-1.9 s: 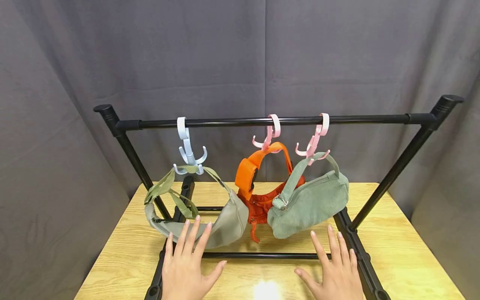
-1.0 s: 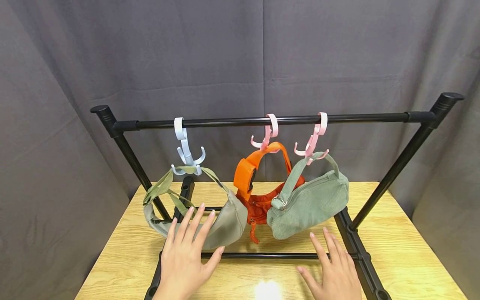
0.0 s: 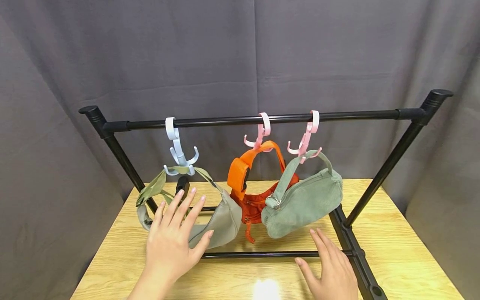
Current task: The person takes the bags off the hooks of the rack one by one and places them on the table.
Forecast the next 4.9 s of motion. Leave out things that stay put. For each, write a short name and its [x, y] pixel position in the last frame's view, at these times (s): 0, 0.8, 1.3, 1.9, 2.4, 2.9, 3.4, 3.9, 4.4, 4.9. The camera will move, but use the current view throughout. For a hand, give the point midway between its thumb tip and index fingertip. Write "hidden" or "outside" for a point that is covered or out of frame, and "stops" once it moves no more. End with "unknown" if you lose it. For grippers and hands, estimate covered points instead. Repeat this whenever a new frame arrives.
left hand: [211, 209] [208, 190] [204, 185] [193, 170] [183, 159] [180, 148] [178, 140] [180, 129] [184, 126] [187, 127]
right hand: [300, 238] [298, 244] [297, 246] [295, 247] [294, 251] [294, 249] [293, 252] [288, 254] [282, 256] [271, 253]

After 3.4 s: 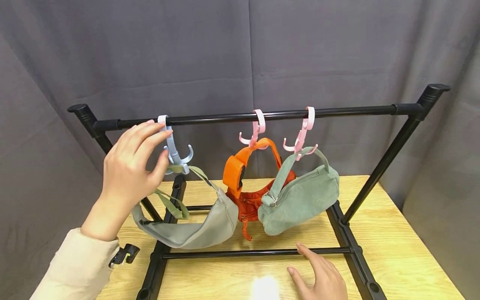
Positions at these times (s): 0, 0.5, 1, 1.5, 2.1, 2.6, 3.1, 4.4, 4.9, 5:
left hand: [171, 139] [173, 127] [178, 125] stops
right hand: [290, 249] [284, 251] [279, 253] [268, 250] [250, 248] [235, 245] [224, 229] [209, 195] [199, 183] [198, 179]

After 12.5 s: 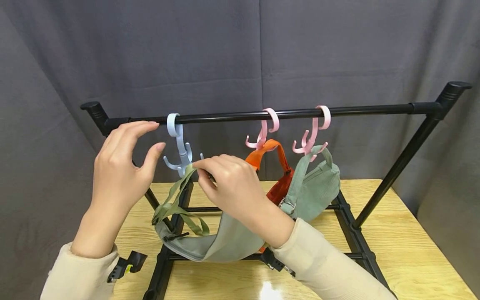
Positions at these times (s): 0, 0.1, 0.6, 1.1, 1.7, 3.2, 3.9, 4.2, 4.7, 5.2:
pale green crescent shoulder bag: [214, 245] [213, 245] [213, 246] [214, 245] [215, 246] [215, 246] [217, 248] [212, 246] [203, 246] [189, 246]
left hand: [166, 135] [162, 139] [160, 167] [158, 190] [154, 203] [158, 220] [169, 230] [163, 232] [147, 229] [130, 222]
right hand: [201, 167] [201, 168] [202, 168] [203, 169] [205, 167] [204, 167] [206, 166] [207, 168] [213, 170] [219, 176]

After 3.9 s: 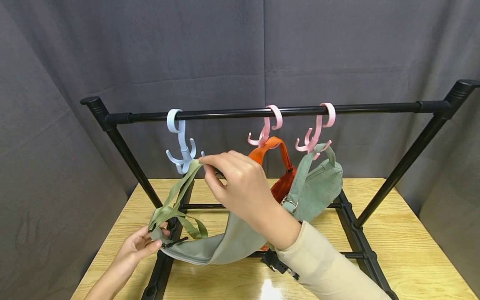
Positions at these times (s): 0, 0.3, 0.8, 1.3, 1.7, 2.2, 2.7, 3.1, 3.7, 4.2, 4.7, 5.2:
pale green crescent shoulder bag: [217, 246] [213, 244] [203, 244] [190, 244] [185, 247] [178, 244] [176, 246] [172, 245] [167, 245] [164, 243] stops
left hand: [170, 227] [163, 229] [147, 226] [130, 219] [124, 212] [114, 205] [107, 201] [103, 197] [97, 195] [92, 193] [90, 194] [88, 195]
right hand: [208, 163] [209, 165] [215, 168] [220, 173] [223, 179] [227, 185] [231, 191] [234, 195] [231, 203] [236, 208] [242, 210] [244, 215]

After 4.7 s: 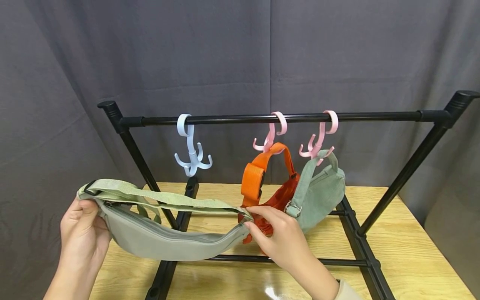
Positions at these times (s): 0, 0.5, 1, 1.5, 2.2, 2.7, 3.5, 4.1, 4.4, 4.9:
pale green crescent shoulder bag: [169, 242] [168, 241] [168, 242] [172, 245] [178, 246] [186, 250] [191, 269] stops
left hand: [102, 192] [100, 193] [99, 195] [105, 194] [110, 195] [123, 199] [136, 219] [139, 224] [139, 226] [142, 227]
right hand: [246, 214] [248, 218] [245, 222] [246, 223] [251, 220] [257, 218] [255, 221] [252, 225] [251, 226] [247, 229]

